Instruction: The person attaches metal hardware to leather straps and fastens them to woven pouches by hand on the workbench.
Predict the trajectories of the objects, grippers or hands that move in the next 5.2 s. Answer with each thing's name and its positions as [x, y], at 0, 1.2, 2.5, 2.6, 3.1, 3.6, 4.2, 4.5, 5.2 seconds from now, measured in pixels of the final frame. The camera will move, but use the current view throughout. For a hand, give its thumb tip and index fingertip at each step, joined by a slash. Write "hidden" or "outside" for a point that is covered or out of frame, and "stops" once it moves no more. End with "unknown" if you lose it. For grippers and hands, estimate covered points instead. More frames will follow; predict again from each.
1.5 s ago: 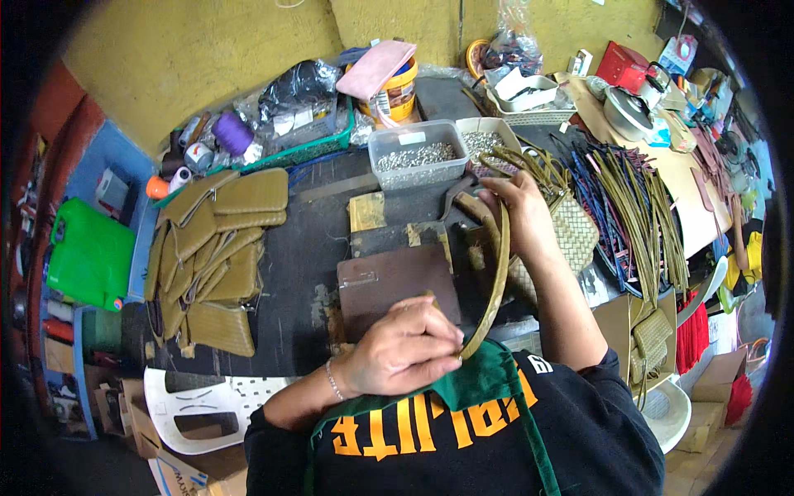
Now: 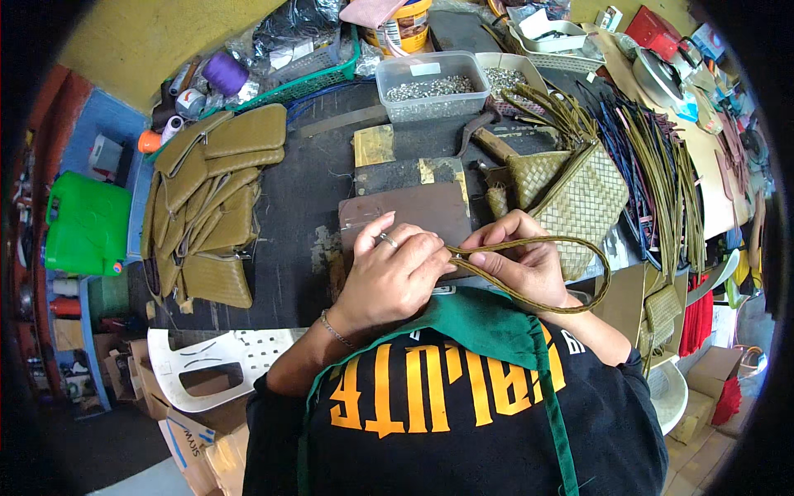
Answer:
olive leather strap: [605, 270] [547, 304] [590, 240] [593, 246] [607, 286] [611, 324] [609, 330] [610, 319] [534, 123]
olive woven pouch: hidden [401, 240] [391, 229] [390, 232] [395, 234] [411, 245] [407, 243] [410, 241] [383, 263]
small metal rivet: hidden hidden hidden hidden [458, 130] [471, 285] [467, 291] hidden hidden
left hand: [446, 270]/[441, 259] [450, 273]/[447, 267] [431, 271]/[431, 252] [431, 275]/[432, 255] [445, 283]/[445, 270] [452, 303]/[459, 291] [451, 301]/[451, 288] [450, 298]/[450, 287] [474, 272]/[462, 219]
right hand: [479, 257]/[489, 244] [472, 280]/[475, 267] [445, 102]/[448, 97] [445, 99]/[449, 93] [461, 131]/[450, 127] [477, 285]/[470, 278] [474, 292]/[464, 286] [473, 297]/[463, 282] [460, 259]/[460, 249]

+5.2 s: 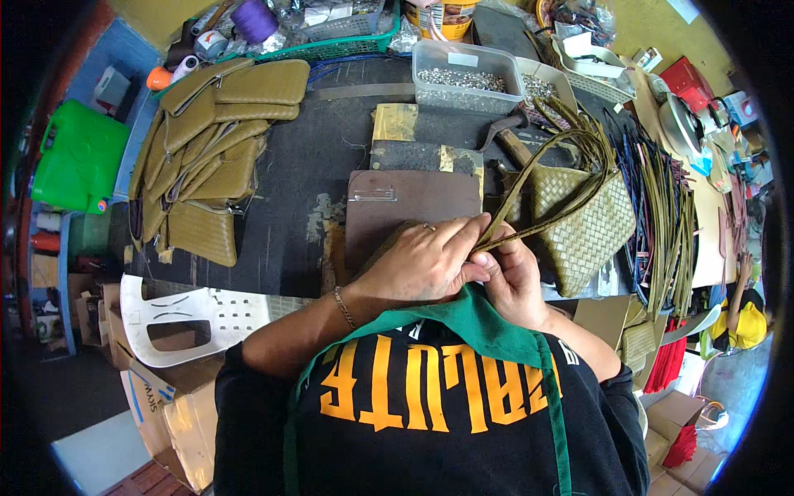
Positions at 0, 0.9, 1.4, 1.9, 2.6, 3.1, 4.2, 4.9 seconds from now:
olive leather strap: [573, 139] [537, 166] [615, 155] [611, 142] hidden hidden hidden hidden
olive woven pouch: [387, 244] [407, 286] [421, 314] [581, 237] [591, 229] stops
small metal rivet: hidden [471, 234] [522, 241] hidden hidden hidden hidden hidden
olive woven pouch: [200, 84] [200, 84] [200, 84] [200, 84] [195, 85] [225, 45] [435, 163] [398, 274]
left hand: [483, 271]/[482, 215] [464, 241]/[463, 246] [497, 222]/[510, 219] [346, 155]/[366, 156] [233, 86]/[224, 77] [221, 56]/[221, 51] [344, 89]/[338, 80] [432, 65]/[488, 84]
right hand: [471, 255]/[473, 245] [490, 221]/[483, 216] [512, 254]/[506, 221] [614, 163]/[620, 163] [668, 196]/[661, 184] [662, 198]/[662, 189] [507, 234]/[514, 205] [442, 175]/[458, 128]

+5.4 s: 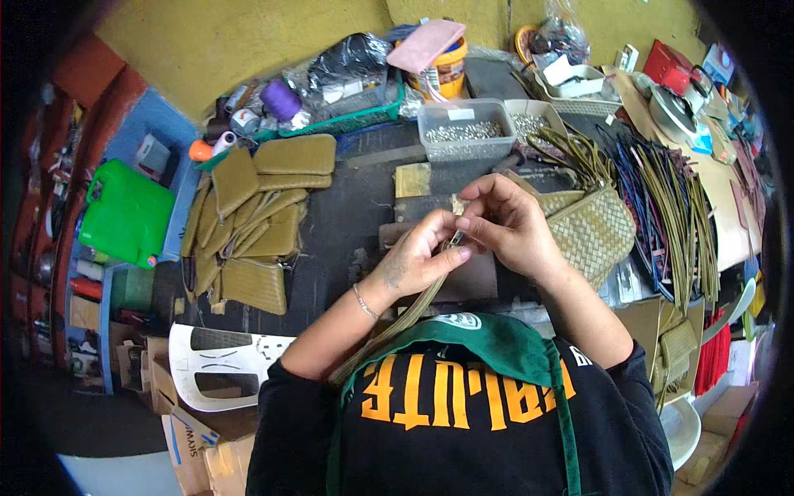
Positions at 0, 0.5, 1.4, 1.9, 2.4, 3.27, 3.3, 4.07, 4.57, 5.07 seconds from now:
olive woven pouch: [403, 316] [477, 275] [476, 252] [474, 249] [465, 256] [459, 260] [459, 260] [450, 253] stops
olive leather strap: hidden hidden [684, 232] [612, 168] [433, 228] [499, 233] [499, 234] [505, 226] stops
left hand: [466, 245]/[473, 220] [456, 255]/[464, 270] [429, 251]/[439, 272] [458, 263]/[478, 237] [438, 223]/[457, 217] [418, 214]/[438, 211] [418, 214]/[438, 211] [429, 224]/[433, 206] [435, 227]/[431, 203] [435, 229]/[431, 205]
right hand: [464, 217]/[465, 198] [625, 188]/[625, 186] [684, 267]/[686, 270] [606, 215]/[592, 203] [563, 269]/[564, 271] [610, 251]/[606, 264] [610, 251]/[606, 264] [624, 229]/[622, 239] stops

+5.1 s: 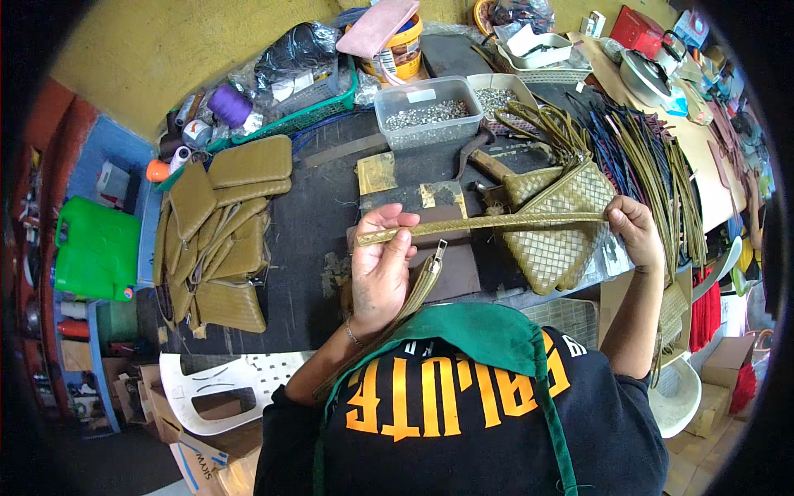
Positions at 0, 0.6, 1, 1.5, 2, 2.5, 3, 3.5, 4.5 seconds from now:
olive woven pouch: [421, 288] [411, 292] [412, 291] [412, 291] [422, 292] [430, 299] [427, 303] [432, 301] [434, 298]
olive leather strap: [481, 222] [585, 121] [573, 155] [579, 136] [582, 137] [557, 171] [562, 187] [558, 190] [553, 191]
left hand: [403, 232]/[395, 206] [419, 249]/[449, 267] [422, 257]/[442, 265] [423, 258]/[442, 262] [441, 254]/[445, 209] [445, 267]/[448, 289] [438, 273]/[441, 297] [445, 273]/[454, 293] [447, 270]/[457, 285]
right hand: [611, 209]/[611, 220] [602, 220]/[600, 212] [543, 192]/[552, 180] [530, 197]/[538, 185] [511, 213]/[514, 186] [555, 176]/[557, 180] [565, 177]/[579, 176] [569, 177]/[579, 171] [571, 184]/[567, 152]

